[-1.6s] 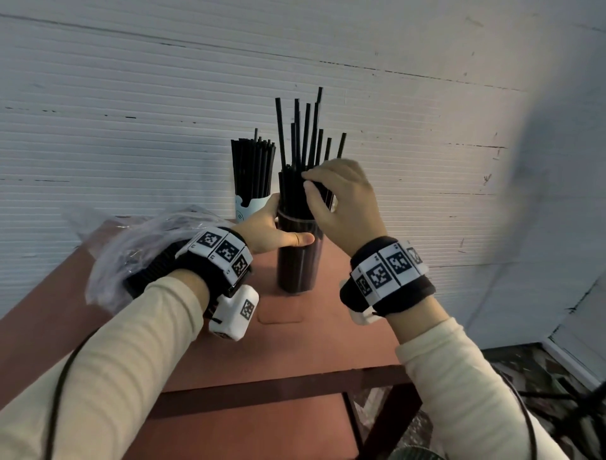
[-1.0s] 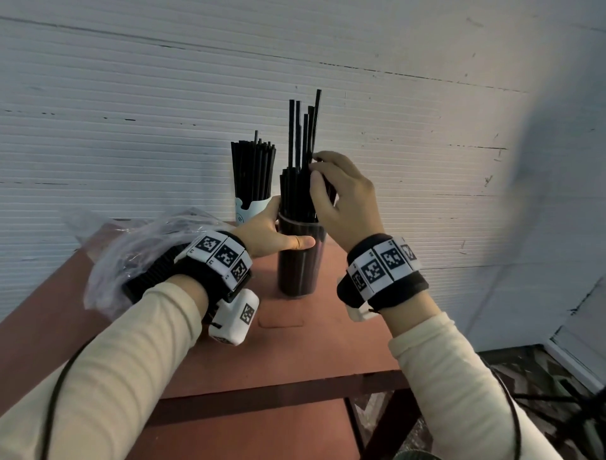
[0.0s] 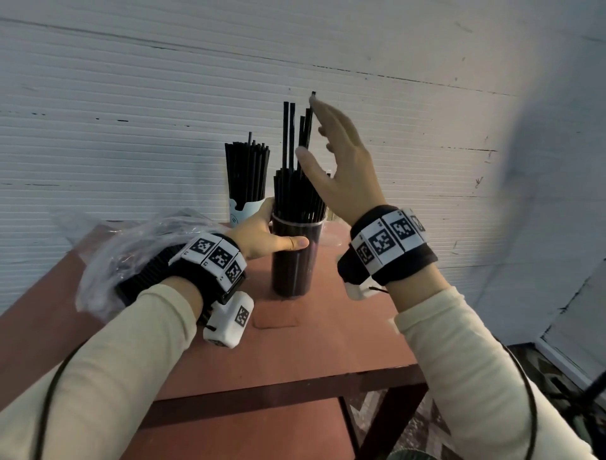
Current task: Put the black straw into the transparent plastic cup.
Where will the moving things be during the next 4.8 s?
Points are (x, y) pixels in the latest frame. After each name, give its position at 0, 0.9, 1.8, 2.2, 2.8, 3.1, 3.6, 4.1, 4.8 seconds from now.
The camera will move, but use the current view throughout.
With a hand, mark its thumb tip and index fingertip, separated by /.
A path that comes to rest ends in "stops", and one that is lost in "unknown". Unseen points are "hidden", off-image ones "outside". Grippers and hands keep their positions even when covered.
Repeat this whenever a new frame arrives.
single black straw: hidden hidden (294, 138) (294, 138) (292, 139) (303, 139) (302, 141) (306, 139) (297, 168)
left hand: (309, 241)/(289, 203) (310, 241)/(288, 203) (308, 241)/(281, 204) (309, 240)/(279, 203) (301, 244)/(274, 204) (303, 243)/(272, 207) stops
right hand: (303, 148)/(314, 104) (300, 177)/(292, 169) (307, 146)/(300, 131) (304, 162)/(291, 158) (298, 168)/(293, 160) (300, 158)/(297, 148) (304, 175)/(307, 179) (308, 178)/(311, 160) (300, 204)/(300, 209)

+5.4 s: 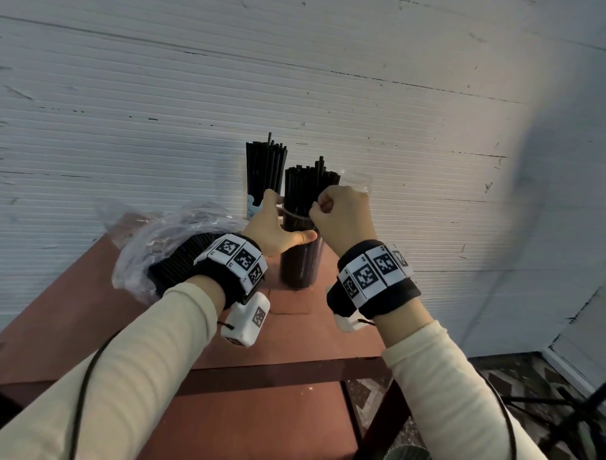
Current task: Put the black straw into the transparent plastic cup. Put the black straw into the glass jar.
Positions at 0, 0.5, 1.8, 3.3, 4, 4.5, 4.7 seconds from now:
transparent plastic cup of black straws: (301, 251) (299, 252) (305, 248) (309, 240) (299, 203) (294, 192) (294, 192)
left hand: (315, 234)/(285, 203) (314, 234)/(285, 204) (317, 235)/(290, 205) (312, 227)/(291, 195) (282, 192)/(237, 171) (283, 196)/(254, 194) (285, 196)/(255, 195)
right hand: (315, 201)/(315, 207) (316, 179)/(321, 186) (323, 184)/(339, 152) (298, 214)/(317, 197) (290, 185)/(315, 176) (329, 172)/(357, 158) (332, 176)/(375, 164)

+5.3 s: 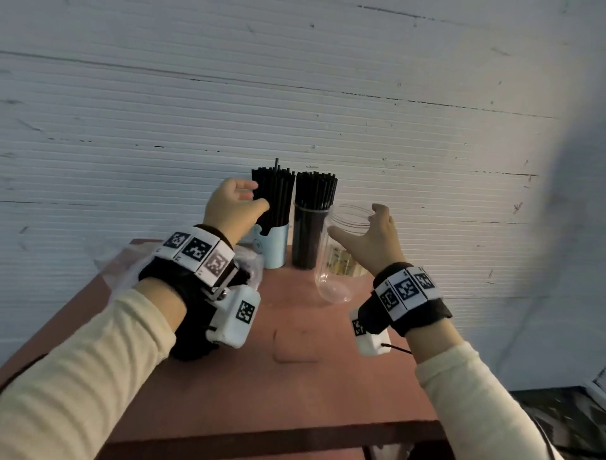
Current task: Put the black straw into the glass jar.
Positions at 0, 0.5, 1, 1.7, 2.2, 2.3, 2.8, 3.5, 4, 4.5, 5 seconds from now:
clear jar with label: (342, 256) (302, 281) (293, 290) (293, 290) (293, 290) (293, 290) (293, 290) (293, 290) (293, 290) (293, 290) (311, 277)
bundle of black straws: hidden hidden hidden (206, 275) (227, 271) (238, 275) (296, 245) (275, 283) (264, 278) (334, 219) (333, 201)
left hand: (264, 200)/(255, 183) (154, 286)/(196, 271) (158, 260)/(185, 241) (159, 260)/(185, 231) (198, 284)/(210, 236) (221, 303)/(234, 247) (305, 283)/(295, 280) (305, 326)/(295, 307) (294, 297)/(286, 316) (344, 292)/(320, 242) (325, 262)/(302, 214)
right hand: (331, 225)/(376, 203) (292, 246)/(336, 218) (204, 286)/(206, 281) (202, 301)/(192, 288) (247, 300)/(225, 287) (255, 305)/(233, 290) (279, 242)/(273, 191) (248, 261)/(249, 241) (237, 264)/(289, 187) (297, 220)/(312, 223) (316, 178)/(340, 186)

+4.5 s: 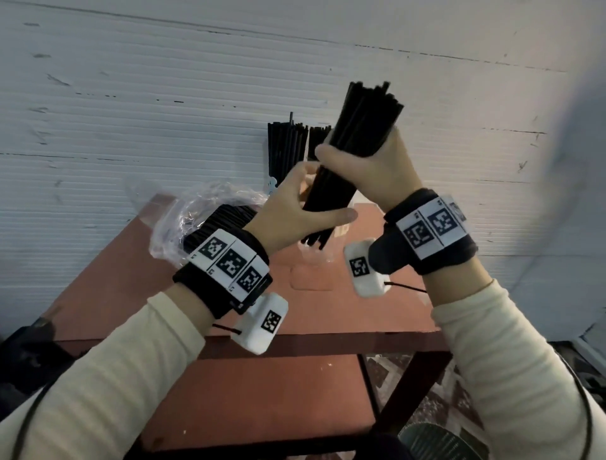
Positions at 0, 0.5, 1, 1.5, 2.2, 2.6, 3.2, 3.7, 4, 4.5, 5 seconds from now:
clear jar with label: (322, 242) (326, 214) (325, 217) (320, 242) (320, 242) (320, 242) (320, 242) (320, 242) (320, 242) (320, 242) (323, 230)
bundle of black straws: (347, 161) (345, 147) (324, 198) (321, 248) (321, 248) (321, 248) (321, 248) (321, 248) (321, 248) (321, 248) hidden
bundle of black straws: hidden hidden hidden hidden (221, 242) (240, 227) (300, 210) (290, 225) (287, 226) (288, 229) (311, 231)
left hand: (355, 218)/(334, 180) (337, 203)/(316, 162) (337, 206)/(299, 157) (215, 200)/(226, 186) (187, 217)/(202, 191) (193, 219)/(201, 191) (299, 226)/(296, 210) (319, 236)/(314, 228) (318, 238)/(316, 229) (317, 245)/(309, 254) (340, 266)/(336, 261)
right hand: (317, 155)/(329, 159) (331, 125)/(352, 131) (311, 163)/(335, 141) (231, 217)/(237, 222) (217, 253)/(201, 244) (242, 239)/(218, 229) (297, 226)/(273, 195) (285, 171)/(275, 153) (267, 181)/(258, 161) (271, 195)/(264, 173) (279, 240)/(279, 231)

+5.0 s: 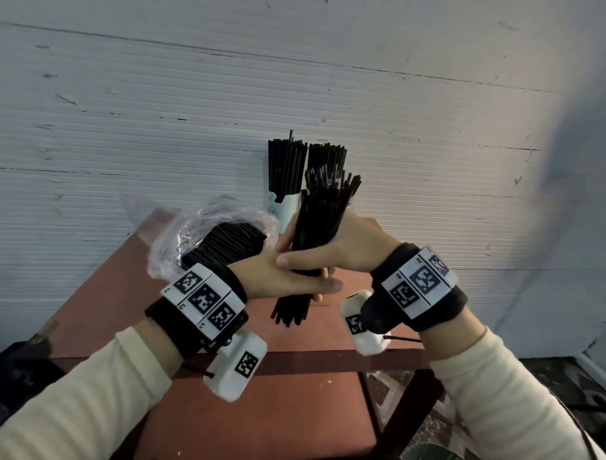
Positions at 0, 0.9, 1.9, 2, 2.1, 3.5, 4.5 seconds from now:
clear jar with label: (322, 247) (326, 231) (325, 232) (320, 229) stops
bundle of black straws: (311, 247) (359, 152) (325, 202) (326, 203) hidden hidden hidden
bundle of black straws: hidden hidden hidden hidden hidden (222, 247) (244, 238)
left hand: (339, 282)/(335, 277) (341, 224)/(320, 192) (338, 222)/(299, 184) (324, 222)/(289, 181) (282, 208)/(281, 176) (175, 217)/(199, 205) (223, 238)/(227, 196)
right hand: (279, 257)/(279, 248) (343, 132)/(354, 135) (312, 158)/(304, 143) (312, 155)/(305, 145) (305, 162)/(297, 162) (225, 262)/(218, 251) (263, 252)/(256, 246)

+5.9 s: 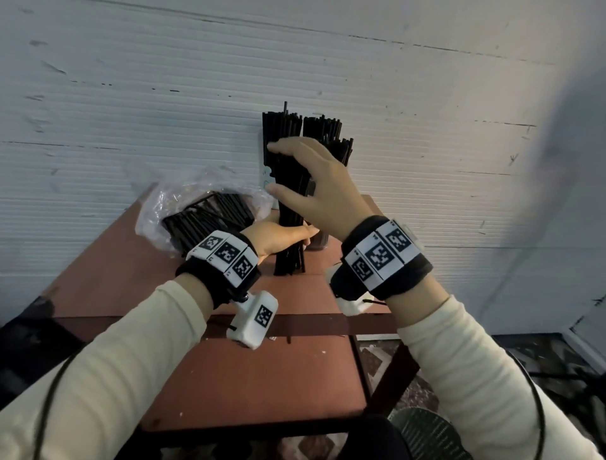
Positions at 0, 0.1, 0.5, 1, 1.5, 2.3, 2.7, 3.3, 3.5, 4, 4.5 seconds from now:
clear jar with label: (320, 235) (320, 235) (319, 221) (319, 208) (317, 208) (316, 209) (318, 208) (320, 196) stops
bundle of black straws: (291, 213) (290, 210) (308, 218) (367, 97) (352, 103) (316, 176) (317, 177) hidden hidden hidden hidden
left hand: (321, 226)/(311, 241) (320, 221)/(310, 240) (330, 253)/(325, 251) (336, 197)/(296, 142) (329, 196)/(314, 159) (328, 195)/(314, 162) (330, 196)/(315, 162) (222, 167)/(233, 158) (190, 194)/(200, 183) (161, 202)/(194, 182) (160, 203)/(192, 176)
right hand: (271, 182)/(273, 144) (270, 183)/(290, 124) (284, 210)/(290, 212) (354, 74)/(358, 78) (338, 79)/(344, 84) (307, 129)/(300, 129) (309, 141)/(301, 124) (245, 177)/(239, 184) (216, 219)/(220, 221) (205, 233)/(216, 213) (221, 231)/(213, 224)

